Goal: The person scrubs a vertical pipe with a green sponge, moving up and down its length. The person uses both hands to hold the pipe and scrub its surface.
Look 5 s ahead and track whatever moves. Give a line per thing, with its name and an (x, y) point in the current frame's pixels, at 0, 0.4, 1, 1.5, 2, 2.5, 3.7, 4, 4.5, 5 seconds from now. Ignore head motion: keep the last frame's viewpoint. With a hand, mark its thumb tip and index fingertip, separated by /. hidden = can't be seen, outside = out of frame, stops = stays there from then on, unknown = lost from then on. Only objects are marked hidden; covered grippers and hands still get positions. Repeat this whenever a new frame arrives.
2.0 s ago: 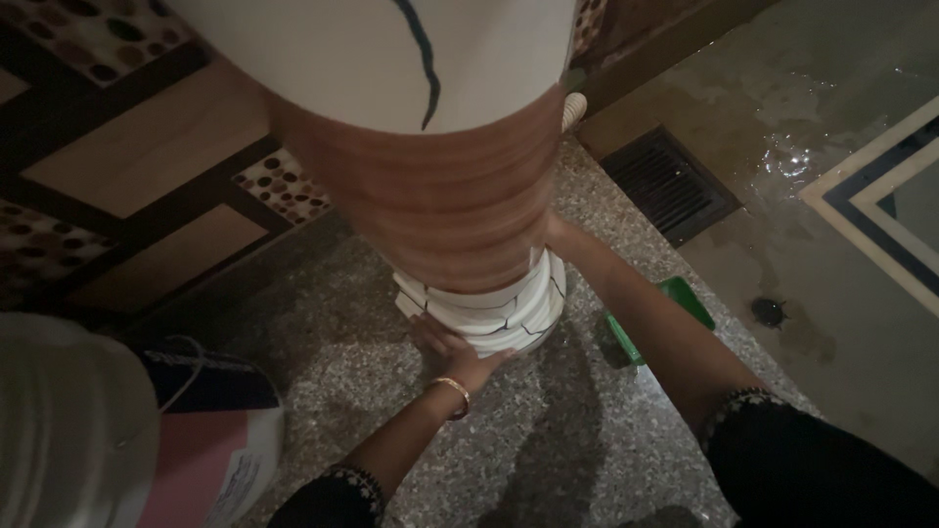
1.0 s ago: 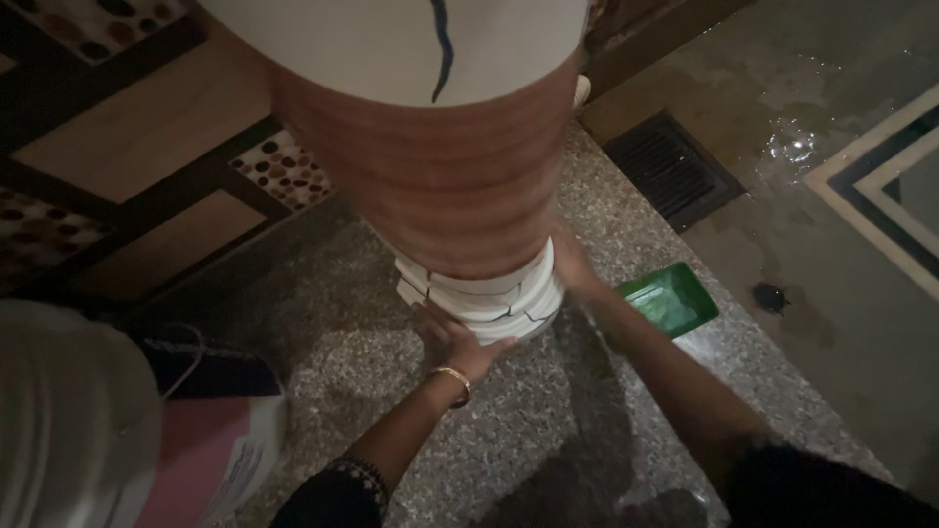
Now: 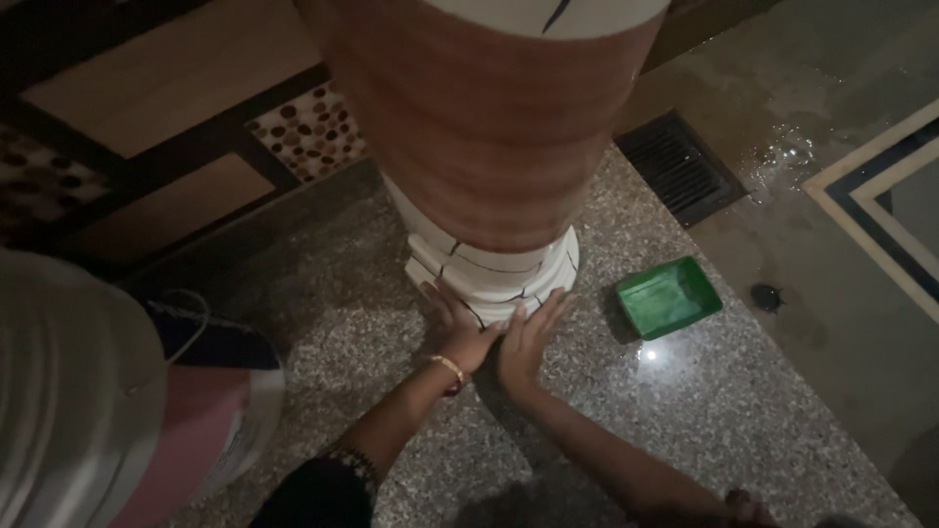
green scrub sponge: hidden hidden (515, 284) outside (415, 63) hidden hidden hidden hidden hidden
left hand: (503, 325)/(435, 280) (453, 322)/(417, 279) (418, 253)/(384, 223) (321, 144)/(378, 110) (249, 156)/(274, 78) unknown
right hand: (522, 307)/(562, 288) (575, 238)/(567, 207) (530, 300)/(481, 297) (394, 128)/(344, 11) (449, 156)/(367, 112) unknown

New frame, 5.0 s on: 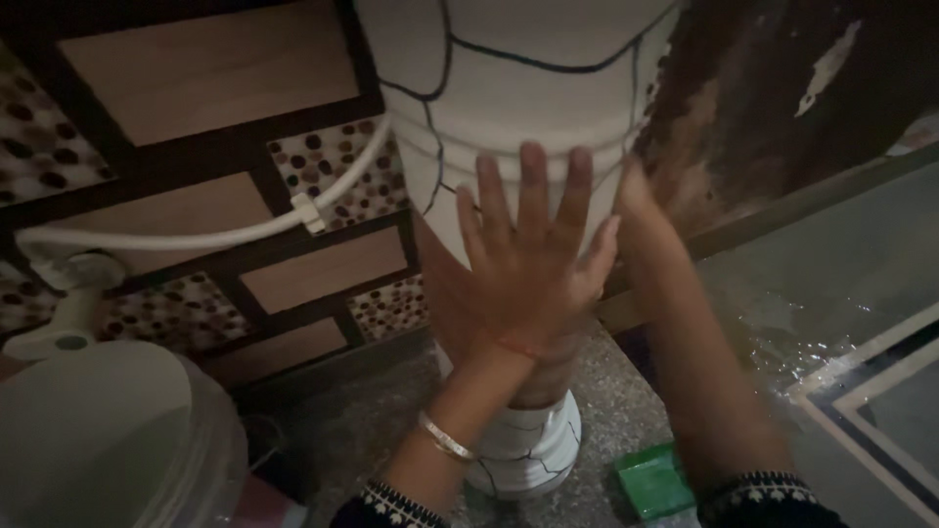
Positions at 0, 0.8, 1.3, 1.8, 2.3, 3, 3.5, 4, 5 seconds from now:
green scrub sponge: hidden hidden (503, 189) (449, 123) (494, 133) (436, 161) (452, 161) (445, 180) (462, 188)
left hand: (616, 219)/(578, 164) (521, 154)/(395, 89) (403, 216)/(376, 124) (552, 134)/(432, 55) (669, 239)/(605, 107) (502, 241)/(420, 118) (522, 194)/(402, 107) (485, 217)/(397, 123) (469, 197)/(422, 146)
right hand: (598, 128)/(569, 131) (576, 194)/(667, 110) (493, 255)/(527, 163) (681, 135)/(726, 64) (642, 184)/(676, 89) (628, 154)/(679, 81) (619, 157)/(670, 81) (614, 154)/(662, 81) (612, 161)/(664, 85)

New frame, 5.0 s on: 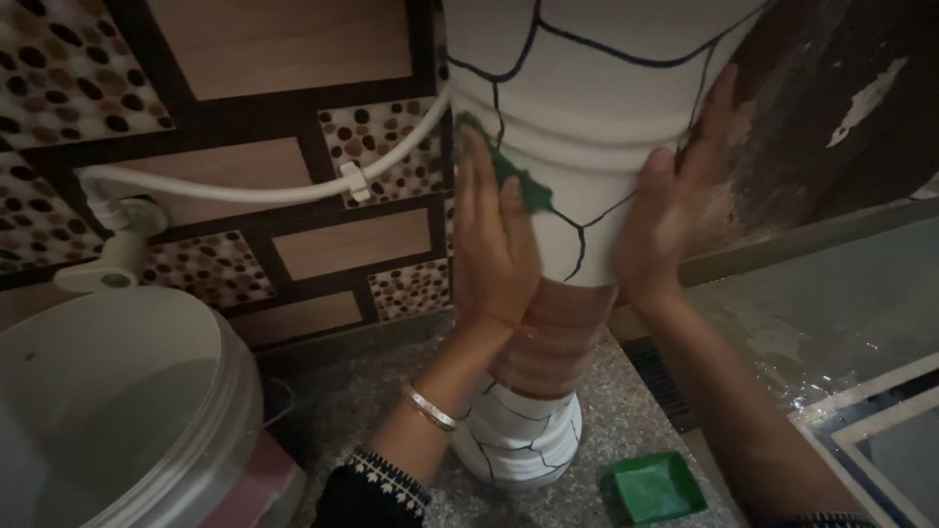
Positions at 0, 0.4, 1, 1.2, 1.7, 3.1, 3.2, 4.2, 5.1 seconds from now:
green scrub sponge: (508, 170) (507, 43) (571, 31) (589, 45) (665, 64) hidden hidden (574, 121) (466, 192)
left hand: (516, 179)/(472, 125) (522, 73)/(476, 18) (607, 67)/outside (644, 105)/outside (566, 148)/(610, 94) (601, 186)/(473, 106) (554, 165)/(459, 107) (544, 314)/(492, 252) (376, 206)/(399, 156)
right hand: (663, 156)/(723, 86) (671, 157)/(727, 86) (673, 155)/(732, 86) (680, 160)/(731, 90) (547, 197)/(589, 100) (678, 181)/(667, 147) (660, 170)/(709, 114) (516, 199)/(499, 138) (450, 276)/(456, 214)

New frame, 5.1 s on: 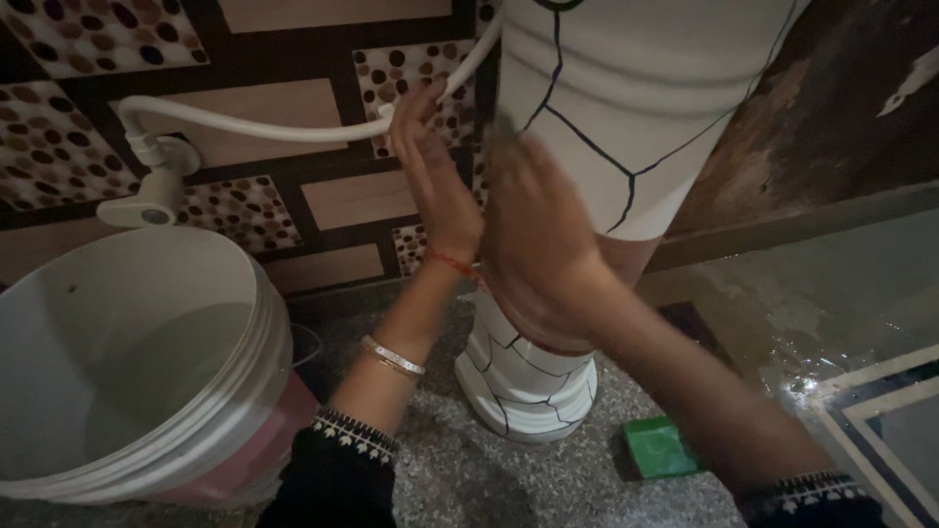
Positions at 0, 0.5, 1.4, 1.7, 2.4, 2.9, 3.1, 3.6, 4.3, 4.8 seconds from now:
green scrub sponge: (506, 132) (556, 189) (695, 158) (662, 173) (599, 201) hidden hidden hidden (625, 230) (584, 230)
left hand: (419, 136)/(441, 87) (482, 148)/(496, 107) (593, 215)/(544, 144) (637, 249)/(586, 167) (566, 203)/(533, 134) (680, 200)/(609, 85) (698, 196)/(673, 107) (643, 242)/(632, 175) (542, 189)/(493, 140) (537, 256)/(504, 199)
right hand: (484, 220)/(494, 155) (525, 264)/(518, 217) (683, 170)/(733, 102) (726, 147)/(691, 117) (574, 242)/(574, 203) (733, 112)/(687, 89) (659, 155)/(612, 159) (654, 251)/(621, 238) (587, 268)/(610, 217) (579, 285)/(567, 265)

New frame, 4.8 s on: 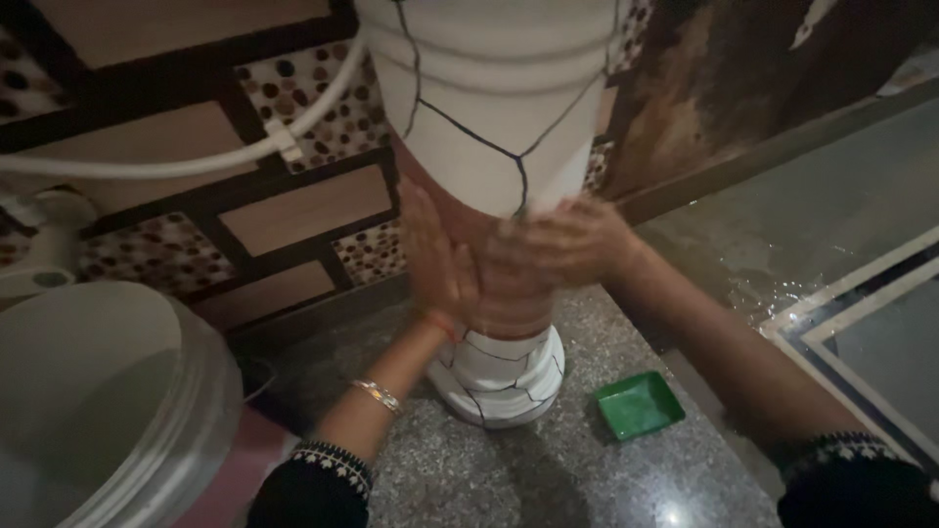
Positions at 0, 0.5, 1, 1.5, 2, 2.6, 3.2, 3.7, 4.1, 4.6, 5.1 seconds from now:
green scrub sponge: (499, 209) (450, 218) (406, 87) (452, 243) (422, 122) (435, 200) (444, 72) (427, 28) outside (431, 18) hidden
left hand: (462, 242)/(419, 191) (482, 290)/(432, 205) (441, 105)/(381, 68) (494, 260)/(418, 222) (486, 150)/(383, 88) (464, 206)/(396, 163) (553, 190)/(419, 54) (493, 64)/outside outside (498, 69)/outside (440, 211)/(400, 175)
right hand: (512, 263)/(489, 246) (439, 265)/(414, 196) (522, 187)/(549, 115) (517, 190)/(535, 122) (521, 192)/(537, 123) (520, 191)/(532, 128) (519, 208)/(538, 127) (522, 194)/(536, 133) (520, 190)/(530, 135) stops

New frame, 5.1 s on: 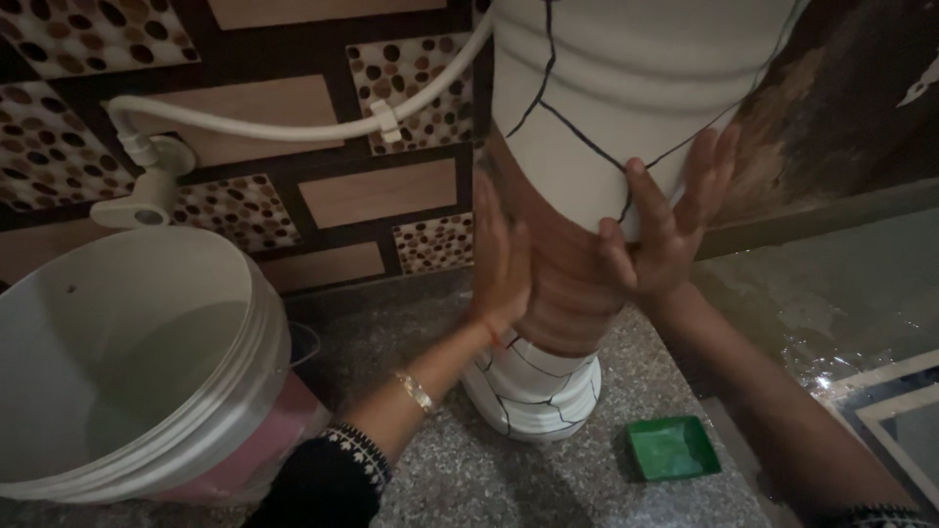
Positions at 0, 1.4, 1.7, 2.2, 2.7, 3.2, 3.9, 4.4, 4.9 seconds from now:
green scrub sponge: hidden (659, 130) (722, 109) (662, 236) hidden hidden (658, 174) (590, 194) (520, 99)
left hand: (519, 218)/(481, 176) (620, 268)/(655, 141) (642, 185)/(591, 88) (635, 195)/(574, 111) (632, 204)/(572, 125) (627, 235)/(600, 168) (566, 269)/(514, 167) (572, 279)/(514, 177) (552, 106)/(503, 70)
right hand: (608, 219)/(628, 163) (621, 209)/(681, 133) (668, 153)/(760, 86) (656, 251)/(671, 208) (715, 99)/(662, 92) (623, 254)/(591, 249) (618, 210)/(683, 146) (552, 257)/(557, 215) (615, 198)/(700, 127)

